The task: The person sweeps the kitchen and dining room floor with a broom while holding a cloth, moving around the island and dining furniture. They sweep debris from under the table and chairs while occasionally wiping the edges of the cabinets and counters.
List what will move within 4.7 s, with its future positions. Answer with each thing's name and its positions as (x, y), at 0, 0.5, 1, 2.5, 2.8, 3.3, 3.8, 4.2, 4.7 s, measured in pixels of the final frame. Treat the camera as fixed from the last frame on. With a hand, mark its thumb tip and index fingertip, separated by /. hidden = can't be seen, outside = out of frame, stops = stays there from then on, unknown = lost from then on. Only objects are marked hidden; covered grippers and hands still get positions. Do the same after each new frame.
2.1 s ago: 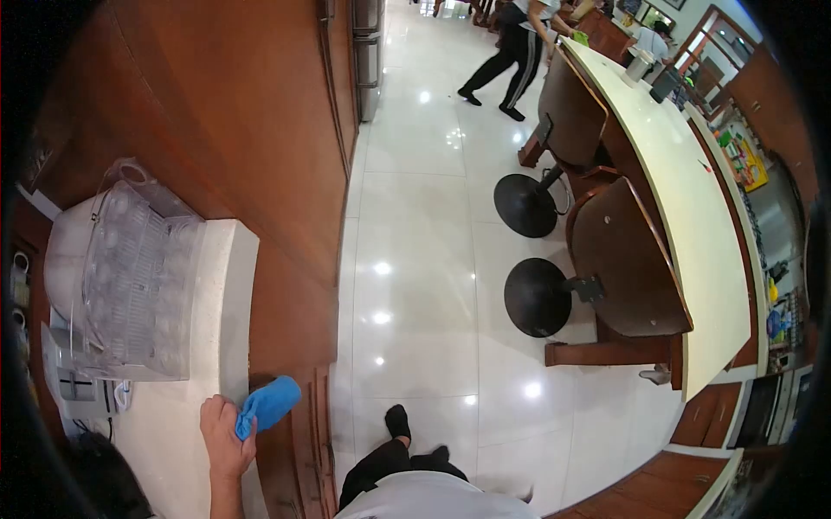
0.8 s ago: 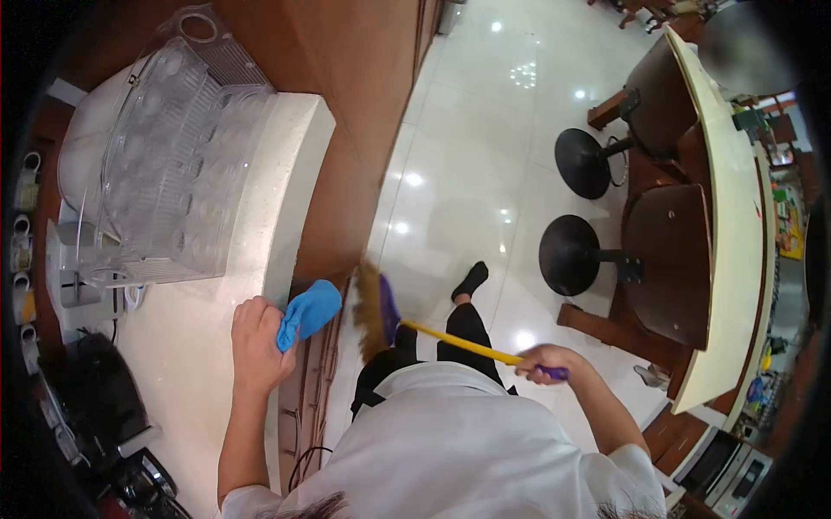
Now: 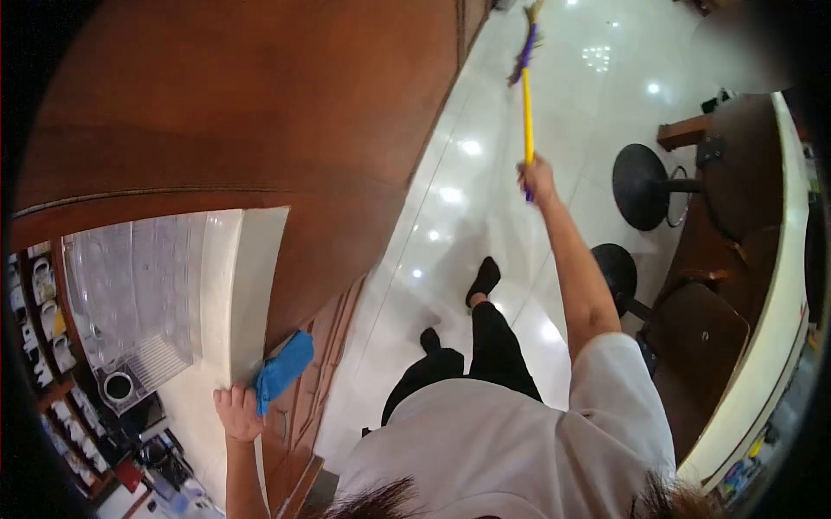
blue cleaning cloth: (284, 368) (285, 374) (288, 363) (480, 121) (440, 114) (552, 50) (550, 58) (575, 61) (561, 64)
yellow-handled broom with purple head: (526, 84) (407, 341) (508, 91) (635, 83) (647, 111) (558, 361) (659, 113) (644, 133) (670, 247)
left hand: (263, 397)/(249, 393) (262, 402)/(251, 399) (265, 400)/(254, 389) (467, 118)/(464, 121) (443, 109)/(439, 110) (551, 38)/(547, 36) (556, 50)/(553, 48) (578, 49)/(572, 56) (562, 59)/(557, 59)
right hand: (523, 163)/(522, 162) (460, 331)/(468, 331) (544, 100)/(544, 100) (617, 90)/(621, 92) (625, 187)/(622, 194) (540, 397)/(539, 404) (627, 83)/(628, 86) (637, 192)/(645, 197) (654, 243)/(655, 243)

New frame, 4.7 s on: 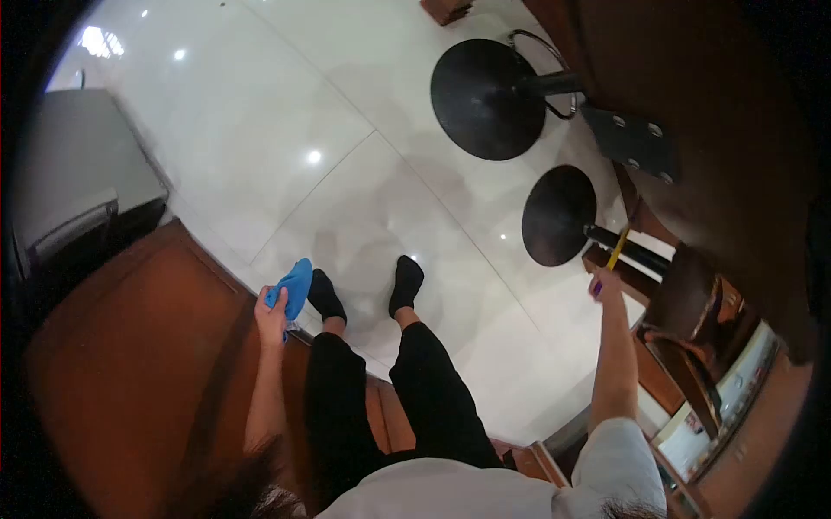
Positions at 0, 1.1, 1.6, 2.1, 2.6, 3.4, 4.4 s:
blue cleaning cloth: (293, 289) (255, 339) (210, 352) (224, 336) (269, 373) (235, 392) (254, 373)
yellow-handled broom with purple head: (618, 248) (427, 234) (167, 37) outside (381, 40) (447, 310) (129, 64)
left hand: (284, 285)/(282, 291) (243, 334)/(246, 336) (197, 345)/(199, 342) (210, 337)/(212, 338) (260, 364)/(260, 366) (225, 381)/(222, 381) (241, 375)/(240, 375)
right hand: (596, 265)/(599, 271) (442, 380)/(449, 374) (283, 247)/(309, 254) (475, 152)/(494, 195) (400, 125)/(384, 154) (559, 508)/(562, 505) (176, 9)/(175, 10)

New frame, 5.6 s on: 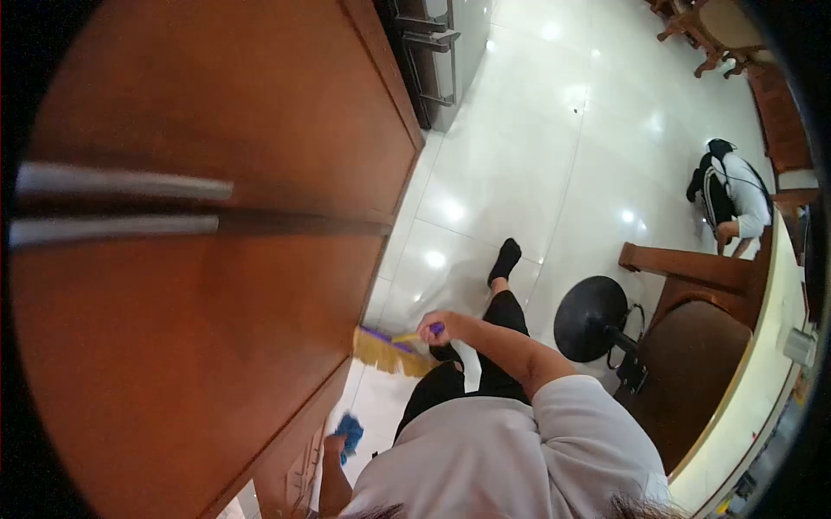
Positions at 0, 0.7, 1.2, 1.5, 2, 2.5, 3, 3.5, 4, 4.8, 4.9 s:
blue cleaning cloth: (348, 433) (398, 300) (379, 305) (362, 249) (373, 337) (447, 206) (474, 198) (539, 72) (528, 37) hidden hidden
yellow-handled broom with purple head: (396, 340) (537, 28) (527, 94) (528, 139) (561, 61) (625, 107) (642, 108) (679, 214) (646, 81) hidden hidden
left hand: (352, 425)/(345, 430) (383, 316)/(383, 320) (374, 293)/(369, 297) (355, 263)/(352, 268) (379, 318)/(372, 320) (437, 220)/(424, 227) (478, 177)/(465, 180) (542, 68)/(529, 66) (527, 34)/(521, 35) unknown
right hand: (429, 320)/(436, 320) (567, 50)/(566, 51) (612, 185)/(594, 182) (584, 174)/(581, 174) (600, 152)/(594, 147) (635, 145)/(637, 148) (674, 207)/(672, 207) (702, 278)/(704, 284) (612, 55)/(616, 58) unknown

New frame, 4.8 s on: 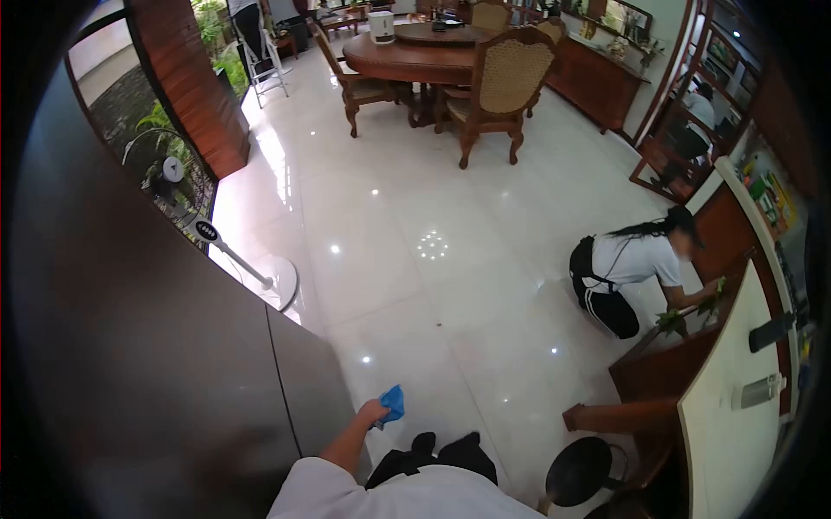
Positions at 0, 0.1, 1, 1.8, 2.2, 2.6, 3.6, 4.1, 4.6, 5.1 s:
blue cleaning cloth: hidden hidden (453, 387) (400, 382) (360, 439) (350, 426) (425, 496) (502, 494) (508, 505) outside
yellow-handled broom with purple head: hidden hidden (558, 346) (501, 265) (553, 387) (467, 350) outside (569, 490) outside hidden

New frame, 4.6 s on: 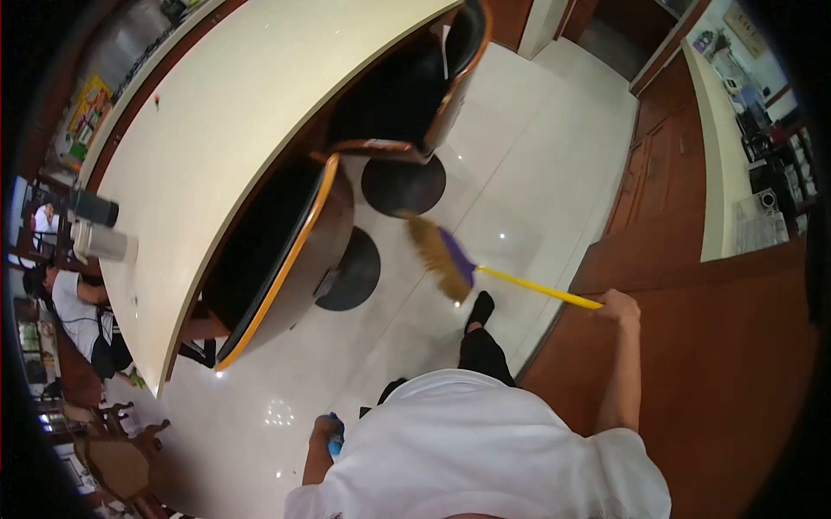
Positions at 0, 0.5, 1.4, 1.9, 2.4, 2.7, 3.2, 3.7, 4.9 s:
blue cleaning cloth: (335, 439) (400, 299) (476, 157) (508, 63) outside outside outside outside outside
yellow-handled broom with purple head: (486, 270) (613, 148) (467, 29) (596, 60) (555, 44) (436, 1) (391, 1) hidden (298, 4)
left hand: (340, 419)/(337, 423) (392, 296)/(386, 301) (473, 151)/(474, 162) (504, 57)/(498, 63) outside outside outside outside outside
right hand: (591, 311)/(598, 304) (660, 203)/(667, 208) (499, 51)/(503, 56) (654, 58)/(655, 56) (569, 45)/(570, 45) (456, 4)/(457, 1) (442, 8)/(445, 9) outside (322, 0)/outside

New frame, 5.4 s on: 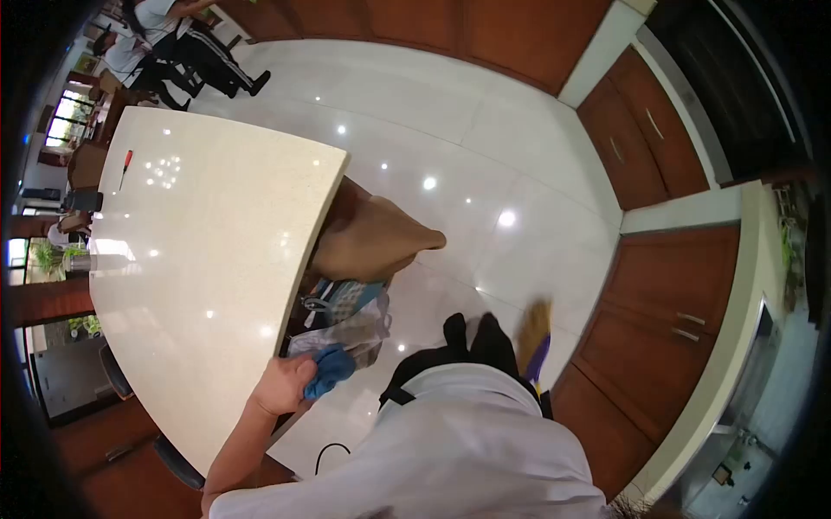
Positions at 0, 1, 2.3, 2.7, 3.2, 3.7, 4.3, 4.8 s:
blue cleaning cloth: (328, 368) (337, 108) (315, 101) (311, 102) (305, 99) (294, 114) (285, 115) (292, 107)
yellow-handled broom with purple head: (535, 361) (584, 127) (614, 132) (442, 68) (401, 65) (528, 171) (332, 123) (347, 90)
left hand: (315, 384)/(307, 372) (306, 95)/(297, 107) (295, 100)/(286, 105) (294, 100)/(285, 110) (288, 97)/(279, 105) (284, 106)/(274, 117) (279, 121)/(270, 123) (281, 115)/(272, 116)
right hand: (569, 450)/(566, 453) (567, 146)/(568, 145) (651, 150)/(656, 149) (459, 73)/(465, 69) (482, 96)/(491, 98) (577, 178)/(583, 177) (333, 132)/(332, 129) (440, 96)/(442, 96)

